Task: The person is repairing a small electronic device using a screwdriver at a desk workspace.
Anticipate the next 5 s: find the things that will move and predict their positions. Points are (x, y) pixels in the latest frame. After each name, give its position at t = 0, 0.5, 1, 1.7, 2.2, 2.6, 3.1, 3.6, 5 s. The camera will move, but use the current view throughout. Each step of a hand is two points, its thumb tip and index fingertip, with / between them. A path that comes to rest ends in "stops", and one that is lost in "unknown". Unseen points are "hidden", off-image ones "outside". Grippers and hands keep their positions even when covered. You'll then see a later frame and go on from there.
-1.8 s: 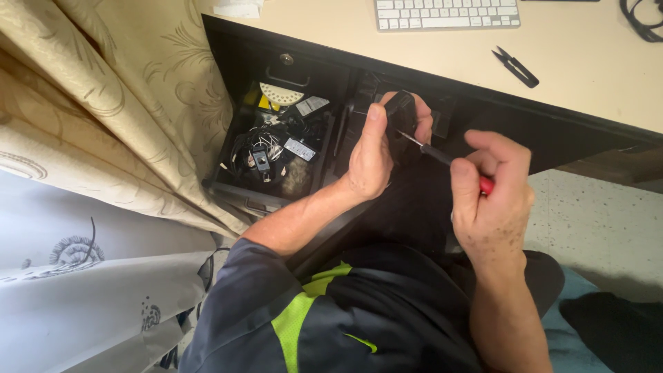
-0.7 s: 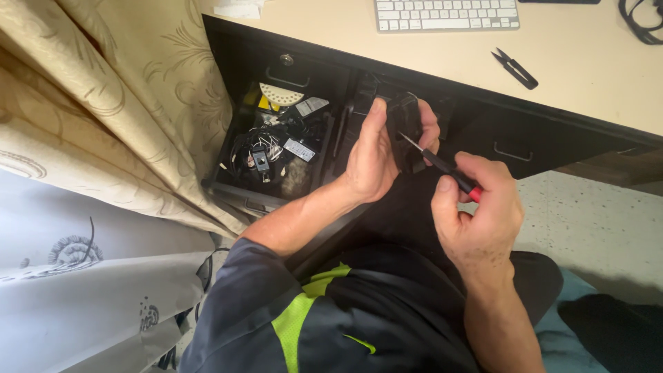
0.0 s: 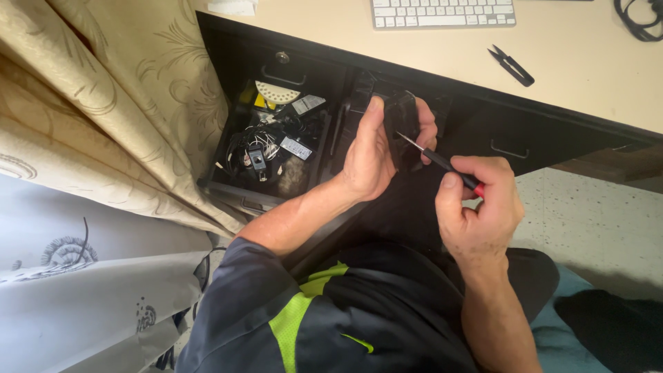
black screwdriver with red cap: (440, 162) (436, 165) (444, 151) (456, 145) (462, 145) (471, 145) (469, 162) (450, 176) (455, 168)
black handheld voice recorder: (402, 130) (402, 130) (399, 128) (418, 123) (426, 129) (429, 136) (433, 140) (430, 147) (407, 130)
left hand: (374, 96)/(428, 119) (373, 101)/(425, 118) (377, 112)/(416, 105) (418, 129)/(419, 98) (412, 145)/(425, 100) (431, 156)/(433, 105) (431, 155)/(441, 117) (423, 148)/(442, 130) (392, 114)/(430, 115)
right hand: (452, 171)/(462, 163) (443, 174)/(454, 167) (462, 164)/(466, 151) (424, 160)/(435, 144) (433, 156)/(442, 143) (433, 156)/(444, 136) (435, 162)/(445, 146) (420, 172)/(435, 153) (432, 164)/(440, 159)

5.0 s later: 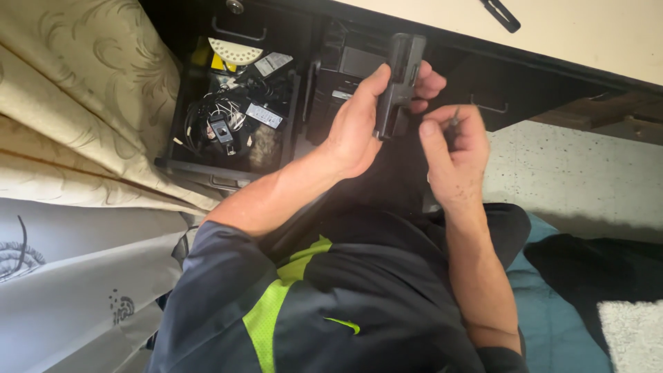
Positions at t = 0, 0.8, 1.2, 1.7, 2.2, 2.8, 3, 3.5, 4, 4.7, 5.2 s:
black screwdriver with red cap: (452, 128) (449, 135) (448, 135) (433, 143) (462, 134) (453, 132) (449, 122) (446, 125) (400, 134) (364, 147) (355, 147)
black handheld voice recorder: (400, 86) (402, 87) (407, 90) (402, 100) (408, 107) (411, 109) (412, 111) (412, 112) (336, 121) (279, 141) (268, 148)
furry microphone windscreen: (263, 147) (263, 147) (263, 147) (263, 147) (263, 147) (263, 147) (263, 147) (263, 147) (263, 147) (264, 137) (264, 130)
left hand: (383, 67)/(426, 68) (379, 65)/(418, 77) (384, 69)/(420, 91) (390, 79)/(425, 82) (401, 89)/(433, 77) (404, 90)/(429, 79) (403, 93)/(427, 83) (398, 103)/(418, 89) (347, 118)/(337, 89) (276, 164)/(283, 138) (247, 159)/(252, 149)
right hand: (427, 124)/(435, 119) (411, 129)/(431, 112) (411, 129)/(430, 112) (406, 134)/(416, 107) (433, 129)/(447, 106) (426, 124)/(433, 108) (417, 122)/(428, 114) (419, 126)/(426, 119) (378, 140)/(381, 130) (347, 153)/(346, 142) (340, 154)/(342, 143)

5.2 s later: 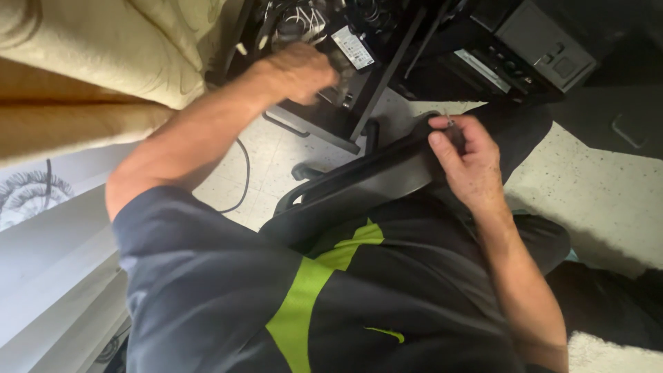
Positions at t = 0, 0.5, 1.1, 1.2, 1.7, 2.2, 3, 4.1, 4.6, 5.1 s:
black screwdriver with red cap: (455, 135) (453, 127) (450, 123) (449, 122) (446, 126) (447, 130) (449, 130) (398, 144) (403, 143) (408, 143)
black handheld voice recorder: (334, 91) (308, 54) (309, 61) (311, 70) (346, 94) (297, 4) hidden hidden hidden hidden
black drawer of adapters and gadgets: (314, 54) (314, 54) (314, 54) (314, 54) (314, 54) (314, 54) (314, 54) outside outside outside
furry microphone windscreen: (340, 70) (320, 71) (323, 72) (324, 73) (337, 109) (341, 88) (341, 88) (341, 88) hidden hidden
left hand: (307, 98)/(314, 86) (285, 56)/(298, 40) (295, 76)/(301, 48) (304, 87)/(302, 61) (344, 112)/(349, 82) (305, 14)/outside (345, 125)/(344, 97) (359, 51)/(348, 21) (352, 36)/(350, 28) (352, 44)/(364, 17)
right hand: (433, 136)/(439, 123) (431, 131)/(435, 118) (428, 129)/(431, 117) (429, 128)/(432, 116) (427, 131)/(430, 118) (426, 135)/(429, 123) (430, 134)/(431, 122) (388, 148)/(390, 134) (395, 148)/(395, 131) (400, 148)/(399, 131)

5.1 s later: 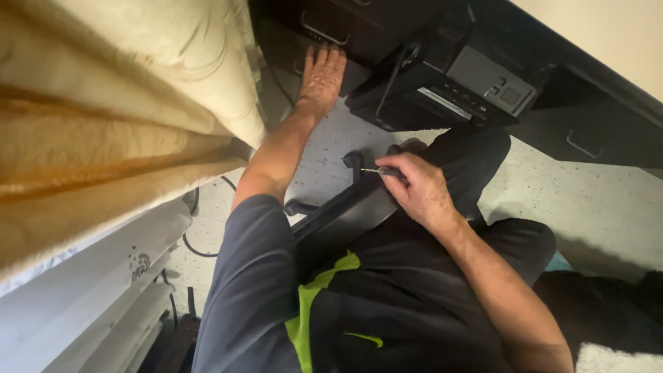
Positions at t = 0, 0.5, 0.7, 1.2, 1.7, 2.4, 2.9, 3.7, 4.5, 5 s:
black screwdriver with red cap: (391, 172) (395, 167) (404, 162) (404, 160) (410, 159) (406, 153) stops
black drawer of bundled cables: (323, 68) (320, 74) (317, 79) (300, 111) (296, 104) stops
long white wrapped cable bundle: hidden (303, 57) (303, 57) (303, 57) (288, 78) (308, 74) (320, 77) (323, 81) (302, 71) (282, 62)
left hand: (333, 75)/(343, 51) (320, 101)/(330, 85) (310, 117)/(319, 105) (298, 168)/(298, 152) (294, 106)/(259, 91) (302, 119)/(287, 99) (311, 135)/(313, 117) (310, 136)/(308, 118) (308, 120)/(300, 107) (280, 107)/(268, 89)
right hand: (383, 177)/(381, 161) (389, 170)/(388, 157) (394, 162)/(395, 151) (392, 161)/(393, 150) (396, 157)/(397, 147) (393, 152)/(395, 140) (393, 149)/(395, 138) (396, 151)/(396, 140) stops

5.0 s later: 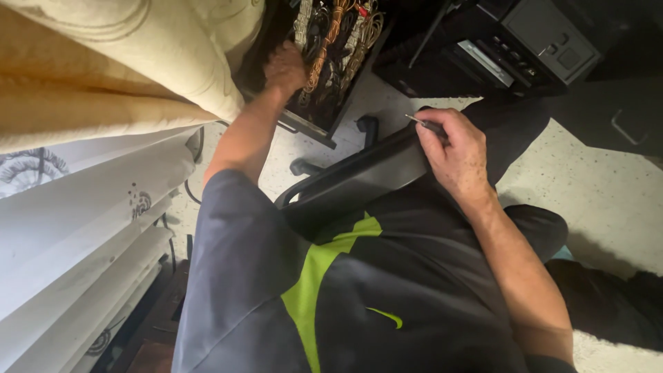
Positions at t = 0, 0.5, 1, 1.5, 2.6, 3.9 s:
long white wrapped cable bundle: (302, 23) (286, 40) (286, 40) (286, 40) (286, 40) hidden
copper-colored wire bundle: (326, 44) (330, 29) (326, 36) (329, 15) (318, 44) hidden
beige RCA cable bundle: (358, 44) (358, 44) (379, 31) (357, 24) (343, 34) hidden
left hand: (298, 73)/(286, 51) (342, 80)/(344, 67) (337, 90)/(354, 62) (326, 87)/(331, 60) (302, 90)/(318, 89) (297, 70)/(306, 52)

